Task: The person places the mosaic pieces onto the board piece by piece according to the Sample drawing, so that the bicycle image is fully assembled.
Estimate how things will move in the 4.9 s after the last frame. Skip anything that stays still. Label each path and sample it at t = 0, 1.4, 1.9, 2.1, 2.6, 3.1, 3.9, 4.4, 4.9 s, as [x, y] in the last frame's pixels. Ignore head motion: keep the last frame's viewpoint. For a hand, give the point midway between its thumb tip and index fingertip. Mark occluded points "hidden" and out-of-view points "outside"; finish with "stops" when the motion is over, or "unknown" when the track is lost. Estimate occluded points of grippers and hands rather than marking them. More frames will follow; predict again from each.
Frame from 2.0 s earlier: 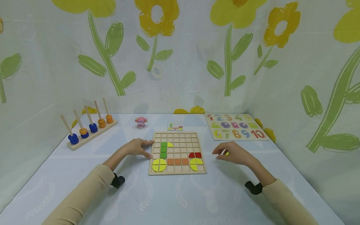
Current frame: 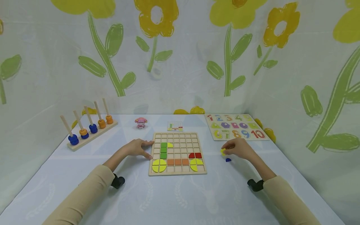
yellow quarter-circle mosaic piece: [223, 151] [201, 166] stops
right hand: [223, 151] [201, 166] [200, 168] [200, 168] [200, 169] [209, 159] [227, 159] stops

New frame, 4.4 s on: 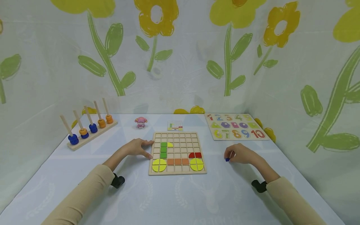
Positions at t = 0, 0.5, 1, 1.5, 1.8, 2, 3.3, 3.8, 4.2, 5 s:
blue semicircle mosaic piece: [227, 159] [227, 160] [225, 158] [222, 161] [221, 160] [222, 159] [184, 165] [178, 167] stops
right hand: [227, 161] [227, 161] [223, 161] [221, 162] [221, 162] [222, 160] [184, 166] [178, 168] [178, 169] [180, 167]

